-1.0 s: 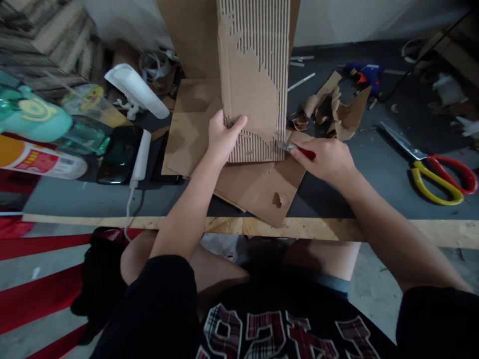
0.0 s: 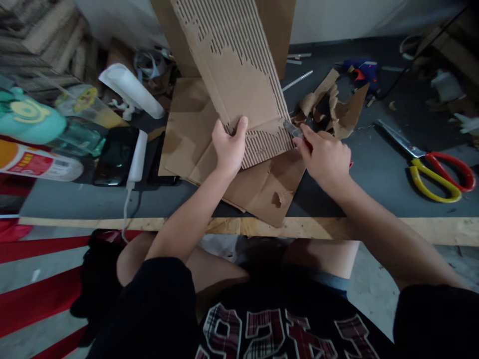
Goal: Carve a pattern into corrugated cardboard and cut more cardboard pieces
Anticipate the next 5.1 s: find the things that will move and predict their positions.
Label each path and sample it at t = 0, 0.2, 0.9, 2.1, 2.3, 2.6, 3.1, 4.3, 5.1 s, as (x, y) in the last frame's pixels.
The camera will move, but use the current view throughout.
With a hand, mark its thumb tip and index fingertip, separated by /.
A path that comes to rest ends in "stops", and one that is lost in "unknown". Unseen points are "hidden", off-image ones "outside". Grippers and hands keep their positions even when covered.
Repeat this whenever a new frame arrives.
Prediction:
corrugated cardboard panel: (238, 75) (241, 79) (230, 75) (247, 79) (247, 78) (248, 79) (256, 80) stops

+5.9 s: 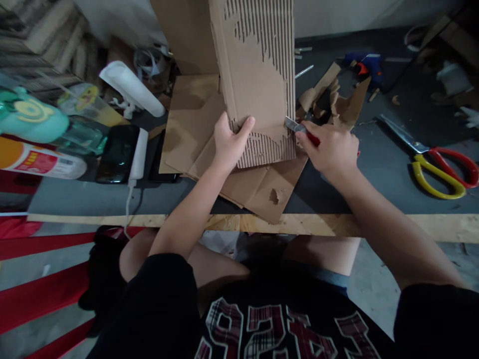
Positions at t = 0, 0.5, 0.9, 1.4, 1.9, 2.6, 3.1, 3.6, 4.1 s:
right hand: (300, 134)/(304, 125) (304, 130)/(308, 120) (302, 133)/(306, 127) (300, 138)/(305, 130) (299, 139)/(303, 135) (296, 137)/(300, 136) (297, 136)/(301, 131) (297, 137)/(301, 125) (297, 137)/(300, 124)

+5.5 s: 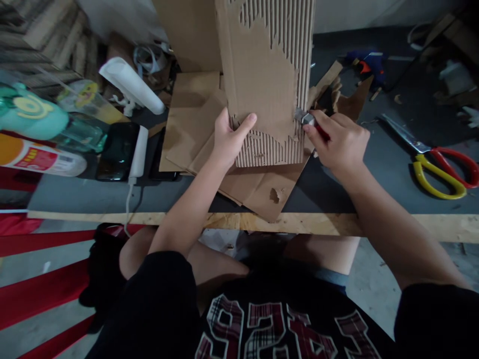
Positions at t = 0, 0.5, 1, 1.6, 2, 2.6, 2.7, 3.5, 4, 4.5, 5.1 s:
corrugated cardboard panel: (266, 76) (264, 74) (266, 74) (268, 75) (269, 77) (262, 78) (270, 105) (278, 139) (278, 141) stops
red utility knife: (320, 129) (313, 135) (315, 134) (318, 131) (317, 132) (324, 127) (314, 138) (327, 149) stops
left hand: (252, 116)/(248, 106) (255, 121)/(249, 108) (257, 121)/(249, 109) (256, 120)/(250, 108) (254, 120)/(249, 109) (245, 118)/(245, 110) (246, 128)/(246, 122) (259, 153)/(260, 145) (258, 151)/(259, 145) (260, 155)/(260, 148) (260, 161)/(263, 150)
right hand: (306, 126)/(309, 113) (299, 131)/(304, 124) (302, 129)/(305, 127) (302, 129)/(303, 120) (302, 130)/(300, 123) (308, 123)/(312, 125) (300, 133)/(303, 130) (278, 176)/(272, 174) (277, 168)/(273, 167) (280, 158)/(275, 161) (335, 110)/(328, 114)

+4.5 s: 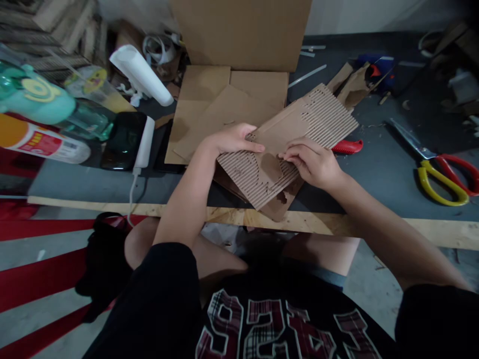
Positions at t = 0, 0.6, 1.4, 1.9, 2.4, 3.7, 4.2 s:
peeled strip of brown cardboard liner: hidden hidden hidden (267, 173) (268, 173) (271, 165) (280, 153)
left hand: (268, 152)/(267, 146) (268, 158)/(270, 148) (269, 156)/(269, 149) (269, 154)/(269, 149) (269, 156)/(269, 152) (271, 160)/(273, 152) (273, 133)/(273, 145)
right hand: (289, 157)/(283, 159) (347, 111)/(339, 115) (284, 179)/(275, 181) (279, 176)/(275, 179) (278, 170)/(276, 175) (274, 170)/(275, 171) (290, 146)/(293, 149)

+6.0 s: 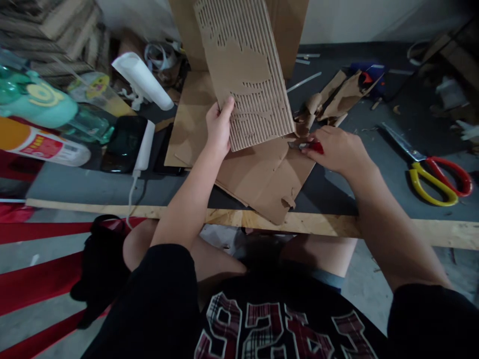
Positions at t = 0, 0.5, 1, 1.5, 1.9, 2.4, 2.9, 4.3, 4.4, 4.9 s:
corrugated cardboard panel: (245, 72) (247, 73) (248, 69) (256, 73) (252, 74) (246, 74) (247, 73) (245, 70) (245, 70) (249, 70)
red utility knife: (317, 147) (317, 131) (315, 138) (312, 144) (307, 145) (304, 145) (303, 145) (305, 143) stops
left hand: (231, 94)/(235, 95) (234, 96)/(237, 96) (237, 101)/(238, 98) (243, 106)/(241, 107) (243, 106)/(239, 108) (241, 106)/(236, 109) (239, 103)/(235, 104) (238, 102)/(234, 107) (237, 103)/(234, 106) (243, 104)/(235, 110)
right hand: (304, 152)/(313, 145) (314, 135)/(319, 132) unknown

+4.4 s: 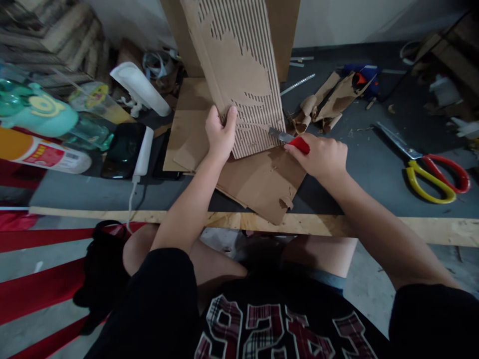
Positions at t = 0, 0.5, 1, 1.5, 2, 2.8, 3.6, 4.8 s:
corrugated cardboard panel: (238, 76) (242, 76) (242, 75) (251, 77) (248, 77) hidden (279, 127) (278, 125)
red utility knife: (299, 144) (301, 143) (303, 141) (307, 141) (298, 150) (329, 142) stops
left hand: (232, 107)/(229, 110) (237, 109)/(230, 114) (239, 110)/(232, 114) (242, 112)/(238, 115) (238, 111)/(237, 109) unknown
right hand: (287, 146)/(302, 143) (288, 145)/(303, 144) (291, 145)/(306, 141) (294, 145)/(306, 135) (288, 153)/(296, 142) (277, 169)/(270, 165) (277, 167)/(267, 164) (322, 304)/(307, 269)

